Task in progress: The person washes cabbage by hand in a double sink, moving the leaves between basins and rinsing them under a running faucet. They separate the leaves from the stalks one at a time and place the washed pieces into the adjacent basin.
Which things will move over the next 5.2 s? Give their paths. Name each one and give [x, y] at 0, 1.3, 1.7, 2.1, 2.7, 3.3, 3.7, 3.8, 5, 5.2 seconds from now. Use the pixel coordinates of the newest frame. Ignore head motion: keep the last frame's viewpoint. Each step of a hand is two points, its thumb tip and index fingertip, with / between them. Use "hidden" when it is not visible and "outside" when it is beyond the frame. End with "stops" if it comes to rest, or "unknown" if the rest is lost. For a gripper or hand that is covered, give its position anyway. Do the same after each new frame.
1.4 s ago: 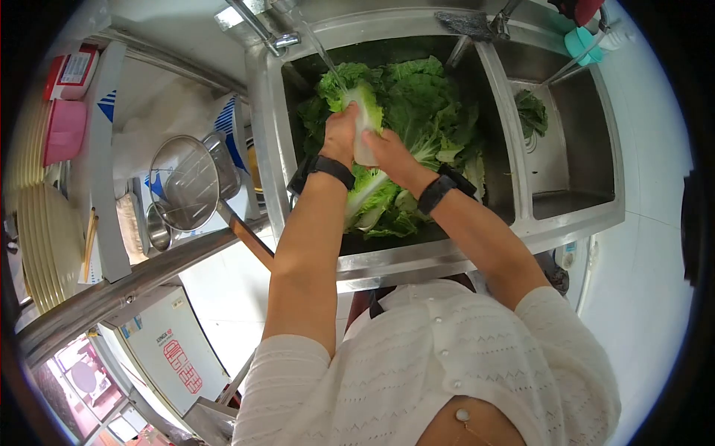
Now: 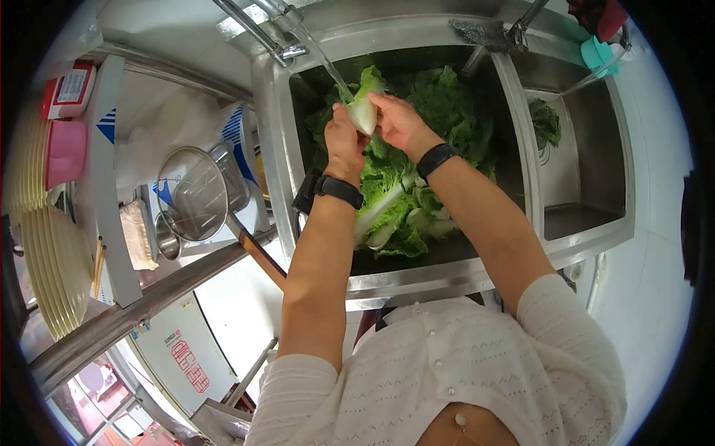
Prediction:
pale green cabbage leaf: [363, 100] [406, 141] [395, 138] [364, 135] [355, 128] [365, 133] [359, 110] [357, 108] [369, 129] [380, 130]
left hand: [340, 105]/[357, 111] [363, 106]/[377, 107] [355, 143]/[349, 132] [362, 134]/[363, 128] [353, 119]/[354, 116] [350, 119]/[359, 114] [355, 117]/[359, 109] [357, 119]/[362, 112] [340, 119]/[343, 119] [336, 141]/[341, 142]
right hand: [371, 94]/[368, 94] [464, 194]/[451, 163] [460, 188]/[448, 162] [427, 177]/[411, 153] [407, 183]/[399, 156] [403, 185]/[400, 162] [386, 145]/[387, 127] [383, 145]/[384, 127] [408, 171]/[403, 147] [407, 146]/[401, 127]

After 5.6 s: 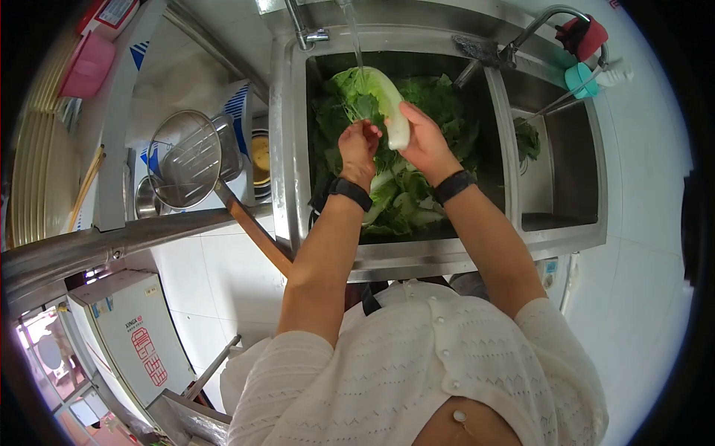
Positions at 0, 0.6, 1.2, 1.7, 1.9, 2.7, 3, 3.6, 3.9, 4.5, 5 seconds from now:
pale green cabbage leaf: [378, 95] [360, 80] [403, 97] [427, 132] [419, 129] [531, 160] stops
broad white-stalked cabbage leaf: [395, 161] [395, 161] [395, 161] [395, 161] [395, 161] [433, 168] [439, 164] [462, 104] [417, 66] [383, 82] [417, 101]
left hand: [358, 122]/[367, 124] [346, 94]/[348, 92] [389, 156]/[384, 147] [395, 176]/[389, 175] [399, 181]/[392, 178] [364, 202]/[358, 184] [361, 144]/[355, 145] [362, 97]/[353, 91] [348, 99]/[342, 95] [360, 87]/[355, 84] [350, 86]/[340, 85]
right hand: [404, 104]/[394, 102] [364, 70]/[363, 71] [451, 119]/[432, 112] [473, 147]/[462, 152] [478, 154]/[468, 160] [561, 196]/[559, 190] [499, 186]/[495, 173] [401, 97]/[399, 100] [384, 102]/[396, 95] [395, 132]/[392, 125] [405, 130]/[401, 110]

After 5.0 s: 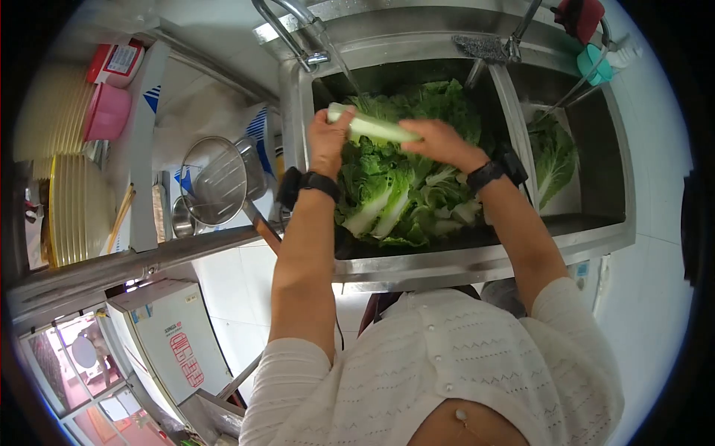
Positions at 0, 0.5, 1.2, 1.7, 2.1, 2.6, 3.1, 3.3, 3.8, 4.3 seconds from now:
broad white-stalked cabbage leaf: [380, 128] [389, 86] [381, 119] [389, 147] [385, 160] [375, 118] [371, 128] [377, 135] [372, 112] [372, 108]
left hand: [346, 108]/[339, 108] [339, 138]/[345, 135] [382, 169]/[382, 157] [393, 162]/[393, 158] [365, 130]/[368, 134] [387, 136]/[382, 122] [356, 112]/[362, 111] [361, 107]/[365, 107] [392, 155]/[379, 132] [368, 145]/[367, 133]
right hand: [405, 145]/[400, 125] [371, 136]/[372, 119] [380, 153]/[378, 153] [402, 180]/[399, 169] [416, 215]/[407, 201] [398, 158]/[396, 151] [399, 171]/[401, 166] [404, 176]/[401, 172] [394, 123]/[382, 127] [378, 127]/[373, 125]

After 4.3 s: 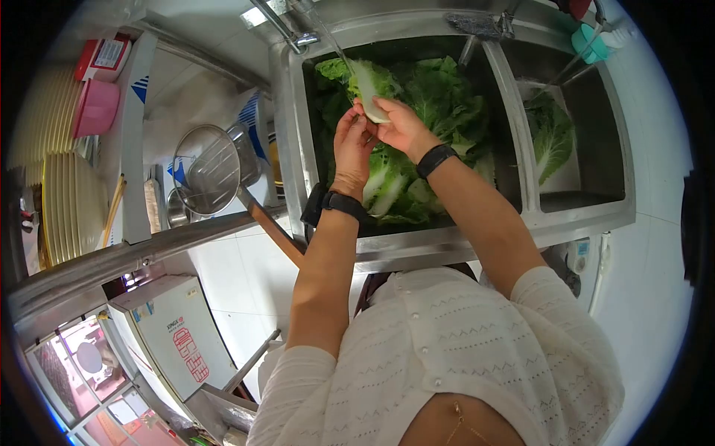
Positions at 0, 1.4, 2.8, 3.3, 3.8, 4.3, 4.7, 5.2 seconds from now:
broad white-stalked cabbage leaf: [364, 86] [552, 139] stops
ragged green cabbage leaf: hidden [415, 97] [367, 102] [369, 100] [347, 91] [347, 84] [360, 95] [397, 116]
left hand: [362, 120]/[360, 109] [380, 94]/[381, 97] [354, 96]/[363, 94] [370, 114]/[369, 120] [356, 110]/[357, 110] [364, 106]/[363, 101] [360, 108]/[361, 105] [364, 110]/[370, 104]
right hand: [372, 102]/[367, 100] [534, 180]/[532, 161] [402, 152]/[405, 139] [373, 98]/[375, 98] [361, 79]/[366, 81] [355, 82]/[360, 75] [381, 89]/[389, 91] [433, 81]/[435, 75]

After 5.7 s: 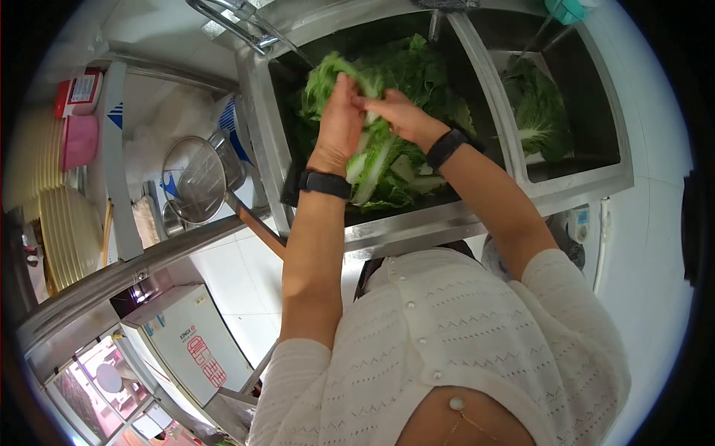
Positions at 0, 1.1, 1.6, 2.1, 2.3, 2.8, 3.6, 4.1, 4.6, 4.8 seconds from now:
ragged green cabbage leaf: [346, 87] [332, 91] [313, 99] [526, 76] [579, 109] [535, 106] stops
long green cabbage leaf: [357, 163] [357, 163] [357, 163] [350, 154] [380, 125] [338, 63] [336, 63] [343, 63] [353, 72] [351, 89]
left hand: [341, 80]/[362, 78] [287, 120]/[281, 116] [278, 139]/[264, 134] [369, 187]/[364, 175] [365, 162]/[362, 156] [312, 76]/[320, 76] [295, 77]/[295, 81] [305, 72]/[314, 74] [309, 87]/[309, 83] [332, 101]/[337, 108]
right hand: [357, 100]/[353, 98] [329, 84]/[340, 95] [307, 82]/[300, 92] [537, 66]/[528, 58] [573, 113]/[582, 108] [404, 130]/[400, 114] [315, 77]/[315, 82] [326, 70]/[327, 72] [333, 78]/[330, 86] [351, 115]/[338, 115]

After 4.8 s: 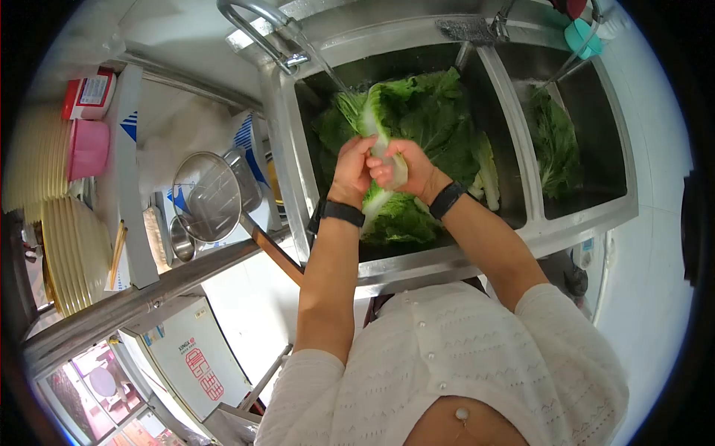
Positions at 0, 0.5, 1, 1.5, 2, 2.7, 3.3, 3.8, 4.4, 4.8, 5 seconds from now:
long green cabbage leaf: [382, 120] [390, 145] [393, 152] [402, 144] [396, 136] [569, 117] [545, 133] stops
large ruffled cabbage leaf: [389, 197] [389, 197] [389, 197] [389, 197] [389, 197] [415, 153] [412, 81] [410, 92] [385, 92] [386, 87] [389, 87]
left hand: [366, 134]/[370, 141] [340, 113]/[350, 116] [347, 120]/[357, 117] [384, 131]/[388, 132] [370, 147]/[361, 151] [373, 211]/[374, 198] [396, 146]/[388, 137] [395, 127]/[401, 150] [351, 119]/[345, 118] [361, 129]/[366, 129] [354, 125]/[362, 134]
right hand: [389, 152]/[375, 151] [428, 206]/[424, 191] [468, 215]/[445, 193] [459, 197]/[437, 182] [471, 203]/[470, 171] [595, 193]/[612, 179] [486, 201]/[485, 183] [404, 130]/[400, 136] [369, 104]/[367, 107] [364, 109]/[364, 115] [360, 117]/[358, 122]

